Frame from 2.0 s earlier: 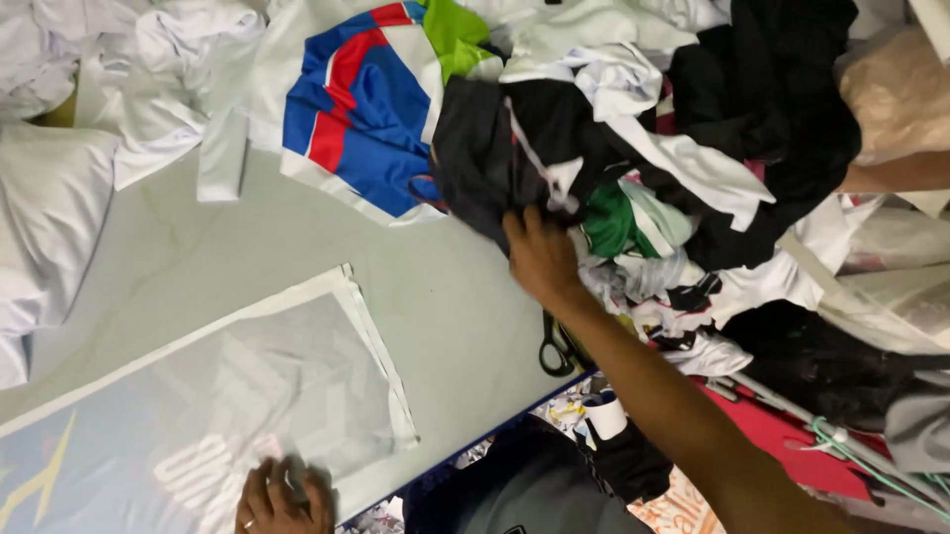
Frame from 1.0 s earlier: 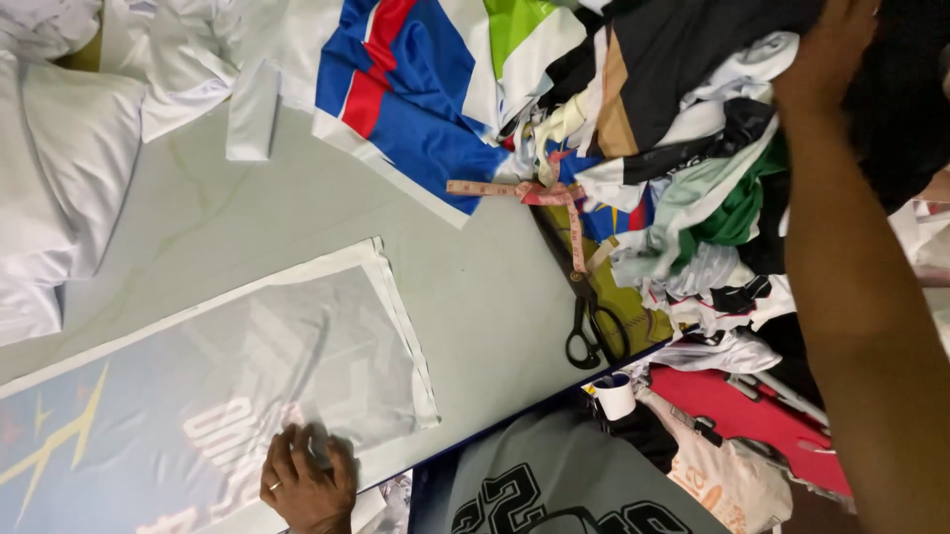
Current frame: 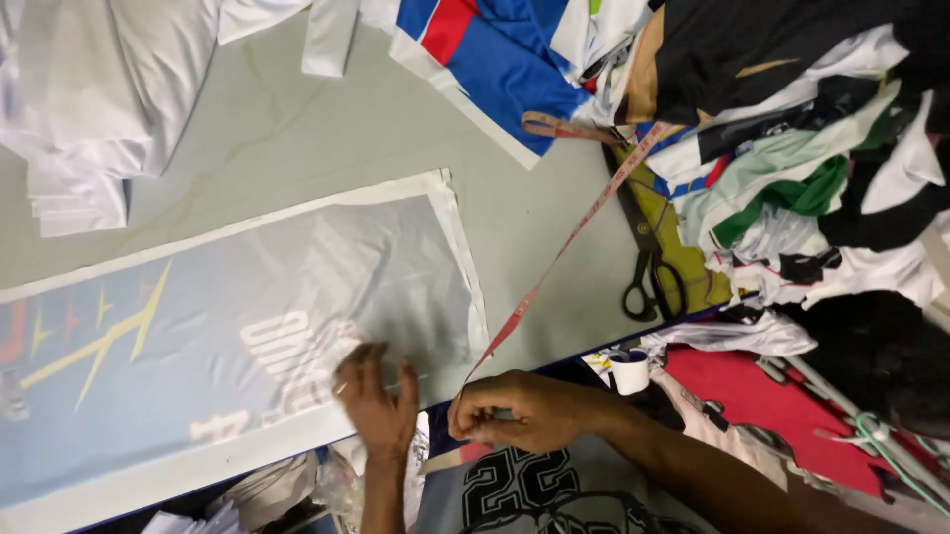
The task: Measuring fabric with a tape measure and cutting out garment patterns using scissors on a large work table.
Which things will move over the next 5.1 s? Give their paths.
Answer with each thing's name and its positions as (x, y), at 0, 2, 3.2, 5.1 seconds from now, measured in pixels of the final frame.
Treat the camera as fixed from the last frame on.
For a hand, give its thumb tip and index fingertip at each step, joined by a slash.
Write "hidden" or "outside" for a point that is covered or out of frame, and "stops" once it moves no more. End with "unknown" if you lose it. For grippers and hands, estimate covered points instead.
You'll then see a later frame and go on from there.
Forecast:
pink tape measure: (594, 208) (532, 216) (467, 376) hidden
left hand: (409, 360)/(393, 342) outside (453, 460)/(432, 437) unknown
right hand: (468, 436)/(462, 439) (534, 248)/(534, 230) (496, 326)/(486, 309) unknown

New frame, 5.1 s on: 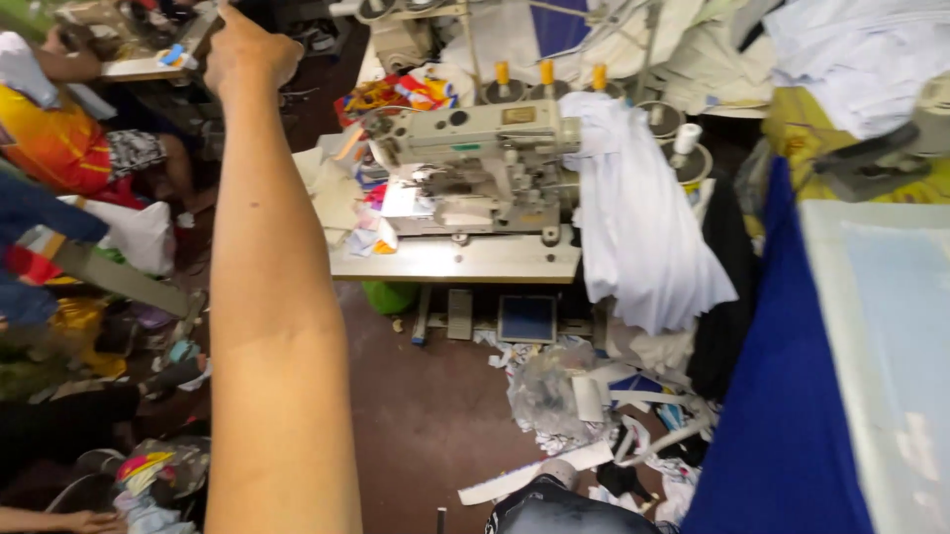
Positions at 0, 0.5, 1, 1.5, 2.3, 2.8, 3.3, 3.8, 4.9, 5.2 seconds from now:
left hand: (282, 50)/(222, 8) (204, 74)/(163, 47) (699, 527)/(703, 512) outside outside outside outside outside outside outside

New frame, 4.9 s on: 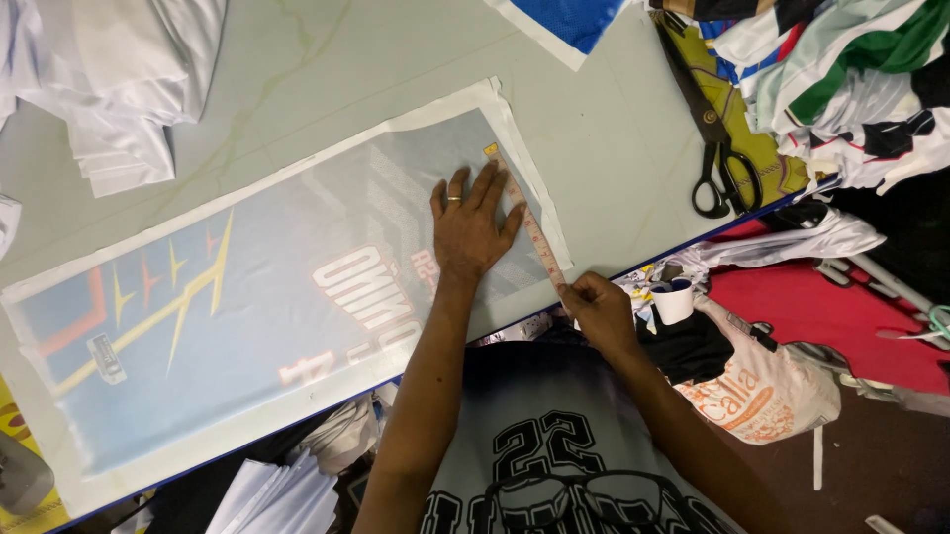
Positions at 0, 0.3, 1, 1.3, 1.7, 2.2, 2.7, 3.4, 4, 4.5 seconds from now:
pink tape measure: (540, 245) (538, 247) (540, 247) (540, 246) (538, 233) (535, 217) (537, 212) (542, 222) (538, 240) (545, 247)
large black scissors: (714, 133) (714, 133) (714, 135) (720, 164) (665, 112) (616, 75) (618, 78) (695, 111) (709, 137) (709, 137)
left hand: (522, 206)/(503, 175) (521, 207)/(503, 175) (522, 208)/(503, 175) (520, 208)/(502, 175) (523, 202)/(504, 170) (525, 190)/(506, 162) (527, 188)/(508, 160) (530, 194)/(510, 164) (520, 208)/(505, 179) (528, 240)/(539, 232)
right hand: (564, 290)/(566, 300) (563, 292)/(565, 301) (707, 192)/(716, 171) (732, 215)/(747, 196) (708, 137)/(708, 120) (668, 78)/(656, 64) (667, 88)/(667, 67) (745, 151)/(739, 116) (553, 275)/(570, 272) (550, 276)/(568, 270)

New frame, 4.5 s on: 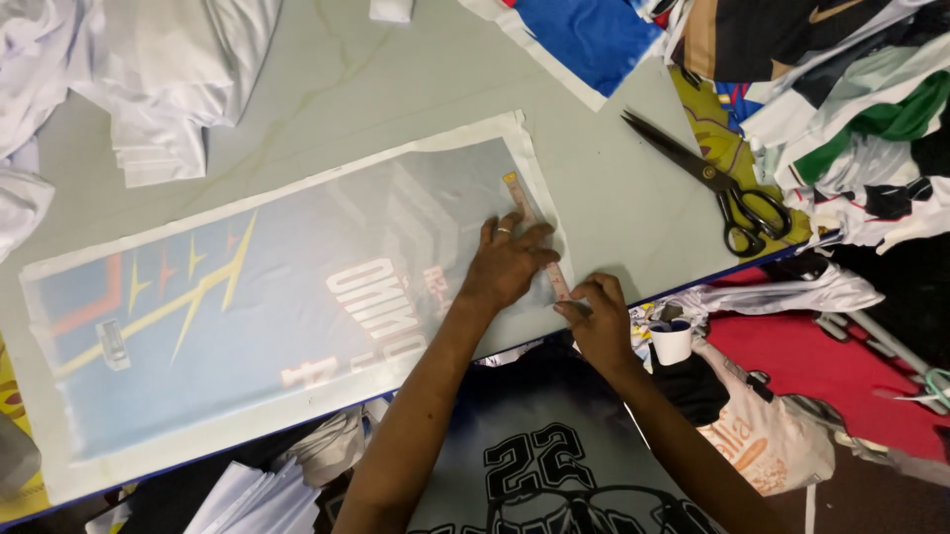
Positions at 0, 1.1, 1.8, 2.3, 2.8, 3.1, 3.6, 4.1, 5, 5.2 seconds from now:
pink tape measure: (554, 273) (543, 167) (581, 263) (579, 266) (576, 268) (569, 274) (569, 278) (562, 277) (690, 120) (690, 120)
large black scissors: (720, 182) (720, 182) (720, 182) (720, 182) (720, 182) (720, 182) (720, 182) (720, 182) (713, 191) (713, 214)
left hand: (539, 265)/(549, 259) (424, 283)/(426, 276) (502, 296)/(502, 292) (461, 288)/(459, 279) (467, 302)/(458, 271) (448, 287)/(457, 275) (456, 341)/(461, 332) (461, 353)/(473, 336) stops
right hand: (556, 302)/(575, 297) (808, 158)/(798, 142) (588, 265)/(583, 257) (589, 262)/(587, 258) (588, 256)/(586, 256) (586, 258)/(584, 259) (585, 262)/(582, 261) (582, 258)/(582, 259) (724, 244)/(727, 234) (718, 276)/(713, 264)

